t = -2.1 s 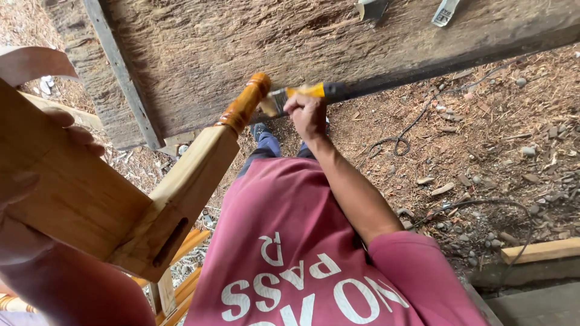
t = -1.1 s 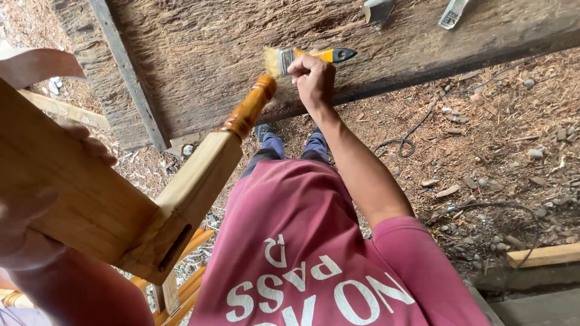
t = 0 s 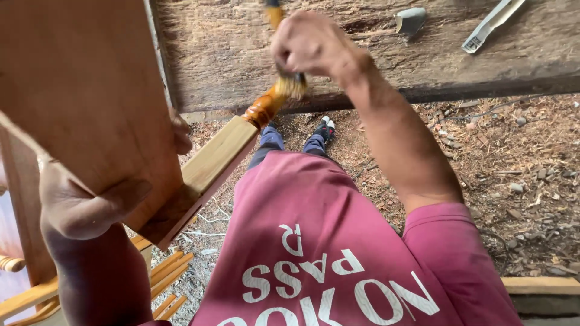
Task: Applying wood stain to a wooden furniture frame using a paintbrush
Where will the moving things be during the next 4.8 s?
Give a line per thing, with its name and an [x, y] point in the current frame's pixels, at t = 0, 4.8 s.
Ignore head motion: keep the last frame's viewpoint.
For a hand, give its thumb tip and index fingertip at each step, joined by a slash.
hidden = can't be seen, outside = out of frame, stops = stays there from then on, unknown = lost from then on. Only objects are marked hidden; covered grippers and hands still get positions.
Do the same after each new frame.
paintbrush with yellow and black handle: [283, 45] [459, 59]
wooden furniture frame with turned legs: [91, 100] outside
left hand: [143, 188]/[158, 139] [85, 34]/[91, 8]
right hand: [287, 48]/[288, 61] [441, 74]/[432, 64]

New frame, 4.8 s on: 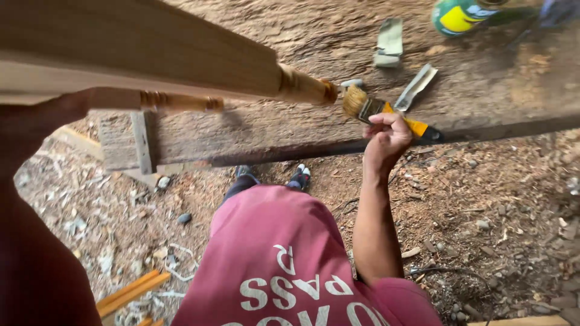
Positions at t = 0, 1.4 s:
paintbrush with yellow and black handle: [391, 116] [404, 110]
left hand: [84, 102]/[91, 82] [79, 99]/[75, 101]

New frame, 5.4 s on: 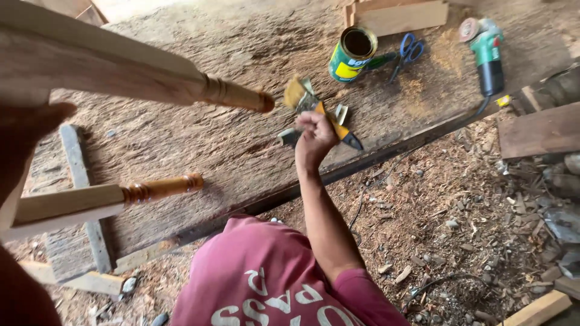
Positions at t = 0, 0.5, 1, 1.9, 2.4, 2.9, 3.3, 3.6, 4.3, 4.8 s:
paintbrush with yellow and black handle: [322, 114] [366, 173] [374, 223] [364, 220] [352, 226] [347, 229] [362, 227] [368, 205] [407, 22] [362, 41]
wooden furniture frame with turned legs: [63, 95] [74, 99] [85, 104] [116, 117] [141, 156] [166, 195] stops
right hand: [307, 119]/[301, 118] [351, 177]/[352, 174] [363, 224]/[362, 218] [355, 226]/[351, 218] [346, 232]/[340, 223] [334, 231]/[332, 224] [350, 223]/[349, 219] [355, 204]/[356, 197] [407, 32]/[396, 30] [365, 54]/[350, 58]

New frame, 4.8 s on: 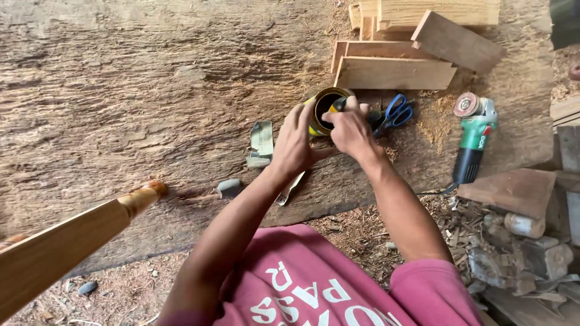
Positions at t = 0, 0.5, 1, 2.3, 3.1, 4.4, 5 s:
paintbrush with yellow and black handle: [343, 108] [366, 98] [347, 107] [395, 95] [272, 228] [154, 240] [118, 257]
wooden furniture frame with turned legs: [50, 254] [50, 254] [50, 254] [50, 254] [50, 254] outside outside
green and yellow can of wood stain: [328, 111] [332, 113] [331, 113] [329, 115] [317, 135] hidden hidden
left hand: [329, 152]/[312, 101] [338, 137]/[318, 86] [340, 137]/[313, 84] [338, 144]/[304, 85] outside outside outside
right hand: [342, 126]/[325, 121] [366, 104]/[350, 107] [354, 116]/[341, 124] [384, 96]/[383, 94] [279, 235]/[279, 231] [146, 237]/[143, 243] [118, 252]/[104, 257]

